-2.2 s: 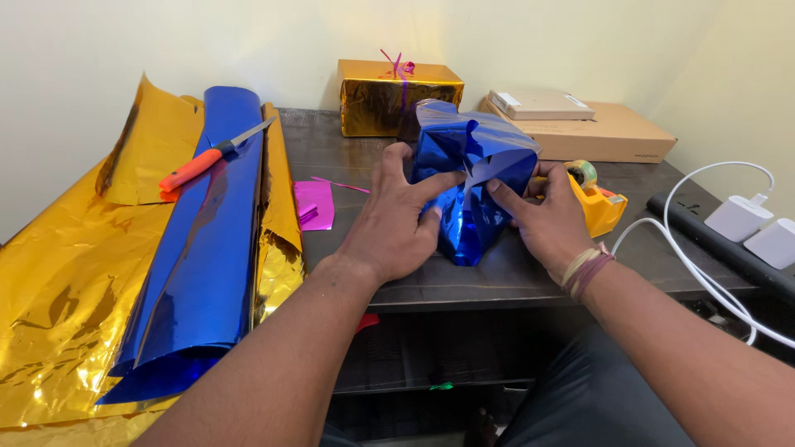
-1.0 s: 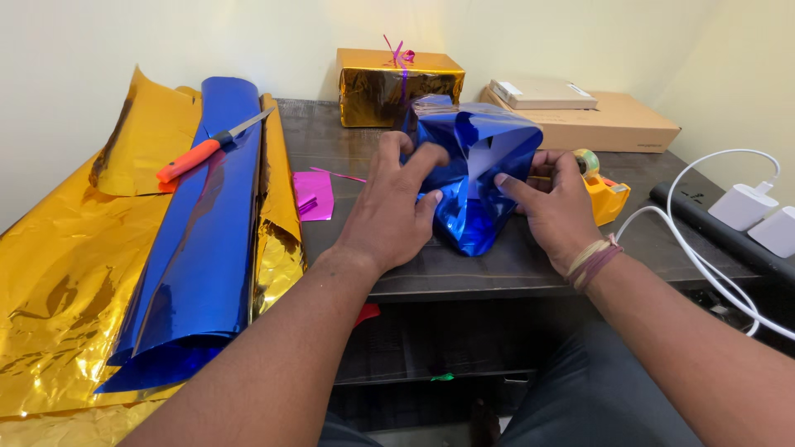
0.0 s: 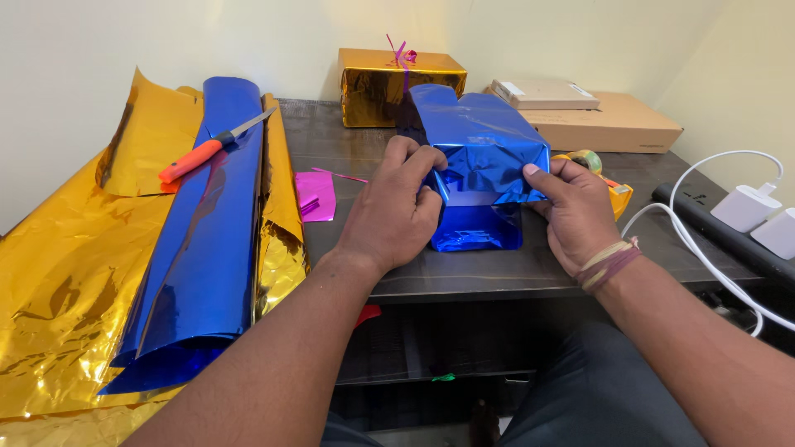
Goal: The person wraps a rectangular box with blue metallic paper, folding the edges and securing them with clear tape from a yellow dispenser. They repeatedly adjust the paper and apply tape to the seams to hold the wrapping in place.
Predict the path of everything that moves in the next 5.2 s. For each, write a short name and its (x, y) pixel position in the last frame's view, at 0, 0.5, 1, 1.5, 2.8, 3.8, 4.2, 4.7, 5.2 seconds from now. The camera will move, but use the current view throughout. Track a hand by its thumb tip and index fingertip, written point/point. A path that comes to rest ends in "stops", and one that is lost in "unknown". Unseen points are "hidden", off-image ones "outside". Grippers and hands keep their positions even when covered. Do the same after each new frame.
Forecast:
box wrapped in blue metallic paper: (476, 161) (464, 162) (460, 164) (456, 153) (430, 147) (460, 165) (457, 162) (456, 159) (463, 165)
left hand: (427, 194)/(441, 165) (435, 150)/(401, 129) (442, 150)/(387, 137) (481, 193)/(446, 166) (461, 202)/(452, 135) (431, 167)/(426, 129) (395, 171)/(403, 119) (405, 176)/(394, 154) (422, 179)/(404, 162)
right hand: (531, 168)/(528, 170) (605, 138)/(552, 155) (538, 150)/(546, 139) (546, 144)/(534, 144) (562, 147)/(535, 157) (632, 137)/(594, 155) (604, 143)/(571, 142) (570, 145)/(528, 144) (521, 188)/(520, 161)

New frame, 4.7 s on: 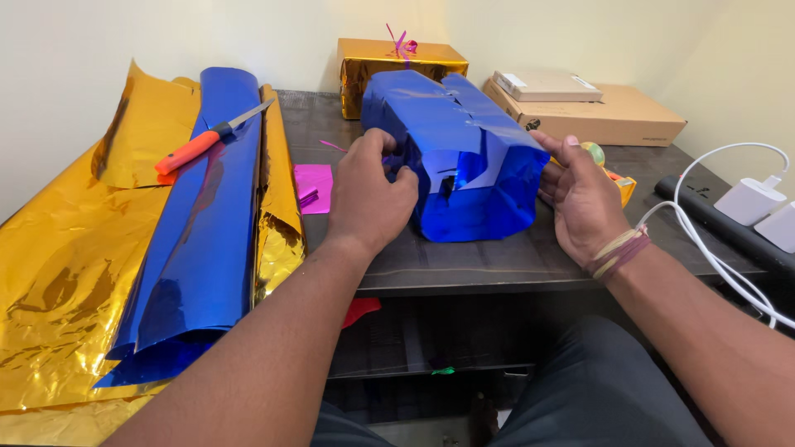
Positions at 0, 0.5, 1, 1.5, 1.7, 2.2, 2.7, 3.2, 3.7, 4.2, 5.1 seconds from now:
left hand: (403, 170)/(393, 147) (420, 173)/(402, 155) (428, 176)/(406, 115) (424, 174)/(414, 113) (417, 174)/(409, 118) (428, 172)/(406, 126) (433, 183)/(438, 161) (440, 181)/(425, 126) (434, 160)/(422, 180) (422, 162)/(420, 178) (425, 161)/(412, 178)
right hand: (571, 138)/(529, 137) (521, 182)/(520, 154) (504, 182)/(535, 140) (498, 186)/(531, 138) (501, 193)/(535, 150) (505, 182)/(523, 154) (518, 187)/(512, 167) (511, 171)/(523, 158) (516, 173)/(528, 156) (513, 174)/(511, 171) (531, 153)/(525, 171)

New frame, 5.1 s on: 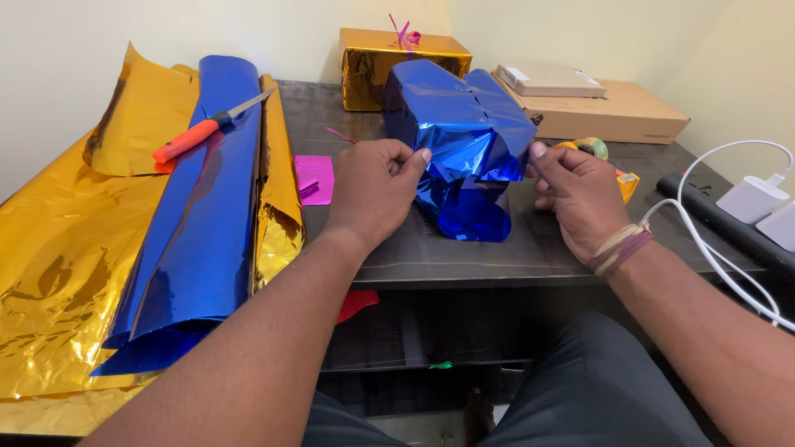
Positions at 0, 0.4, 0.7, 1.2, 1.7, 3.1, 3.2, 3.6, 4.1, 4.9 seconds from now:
left hand: (428, 154)/(415, 171) (426, 154)/(414, 170) (425, 154)/(415, 170) (425, 155)/(405, 164) (466, 170)/(413, 97) (519, 136)/(534, 121) (519, 137)/(534, 123) (519, 149)/(539, 117) (513, 146)/(538, 116) (515, 150)/(531, 113)
right hand: (536, 148)/(529, 166) (530, 148)/(523, 158) (530, 155)/(529, 151) (524, 159)/(533, 152) (519, 162)/(533, 146) (527, 158)/(525, 158) (528, 156)/(526, 159) (523, 158)/(528, 161) (518, 168)/(523, 164) (518, 168)/(520, 167)

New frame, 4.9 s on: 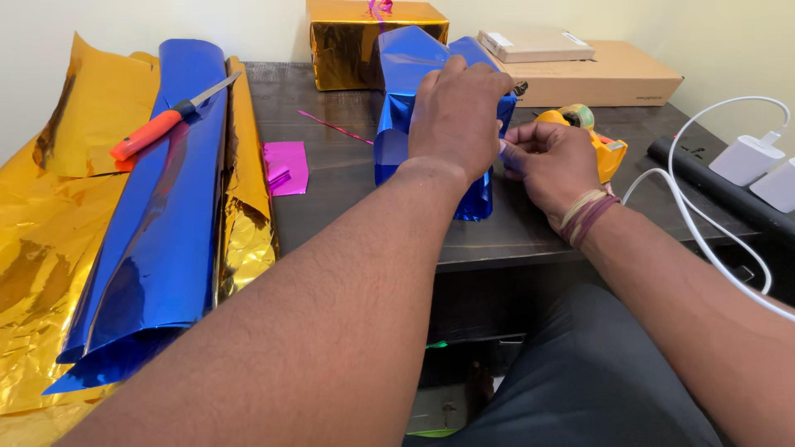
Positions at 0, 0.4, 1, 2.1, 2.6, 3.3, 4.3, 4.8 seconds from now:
box wrapped in blue metallic paper: (430, 117) (431, 115) (430, 112) (421, 111) (399, 107) stops
yellow tape dispenser: (599, 147) (599, 147) (599, 147) (564, 139) (545, 149) (514, 163) (516, 156) (517, 154)
left hand: (495, 125)/(509, 85) (494, 135)/(510, 84) (492, 134)/(507, 77) (486, 132)/(497, 70) (465, 128)/(472, 67) stops
right hand: (500, 143)/(502, 143) (498, 143)/(502, 143) (495, 150)/(499, 145) (551, 147)/(591, 102) (547, 170)/(577, 116) (537, 142)/(548, 158) (555, 133)/(555, 133) (567, 122)/(576, 95)

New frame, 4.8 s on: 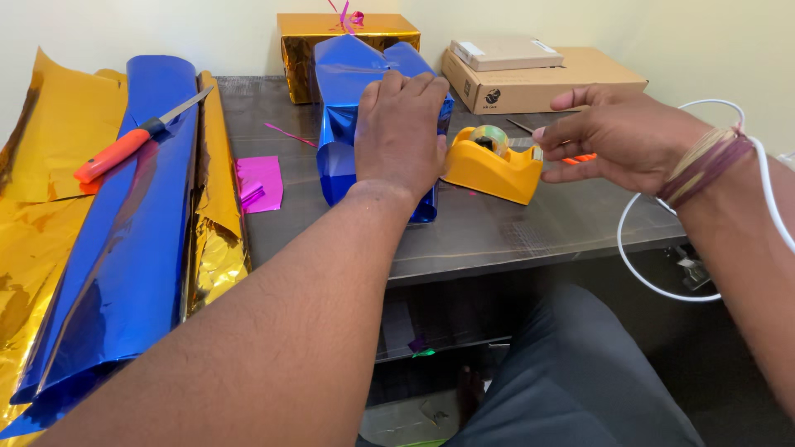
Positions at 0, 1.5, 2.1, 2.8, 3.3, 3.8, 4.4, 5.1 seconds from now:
yellow tape dispenser: (492, 166) (494, 165) (495, 163) (506, 161) (545, 155) (551, 153) (565, 161) (565, 161)
piece of clear tape: (522, 142) (547, 151) (557, 131) (547, 121) (597, 119) (545, 127) (472, 137) (463, 130)
left hand: (440, 142)/(444, 82) (441, 145)/(444, 83) (442, 145)/(444, 82) (443, 143)/(446, 83) (441, 145)/(445, 84) (441, 155)/(448, 94) (442, 158)/(450, 101) (443, 158)/(451, 102)
right hand: (540, 133)/(548, 106) (551, 154)/(548, 163) (571, 131)/(598, 115) (515, 186)/(572, 100) (546, 179)/(617, 102) (550, 144)/(612, 88) (473, 159)/(484, 97) (471, 146)/(474, 78)

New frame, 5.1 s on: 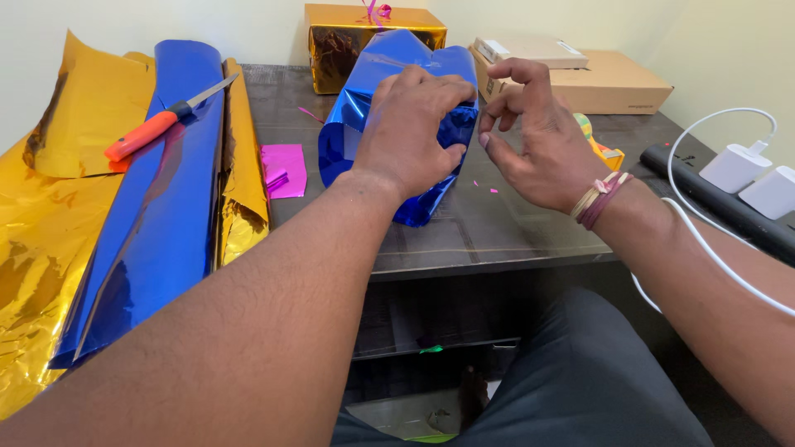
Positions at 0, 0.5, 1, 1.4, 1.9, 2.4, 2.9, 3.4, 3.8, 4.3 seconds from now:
left hand: (460, 152)/(471, 96) (467, 148)/(472, 98) (465, 138)/(473, 100) (467, 138)/(472, 99) (465, 144)/(471, 98) (460, 136)/(472, 99) (460, 135)/(471, 99) (462, 135)/(469, 99) (442, 139)/(470, 98) (453, 140)/(470, 86)
right hand: (489, 141)/(496, 72) (486, 134)/(501, 61) (482, 128)/(496, 58) (482, 134)/(505, 86) (502, 151)/(485, 125) (483, 169)/(470, 134) (485, 169)/(470, 125) (489, 173)/(473, 120) (494, 169)/(482, 129) (474, 155)/(478, 149)

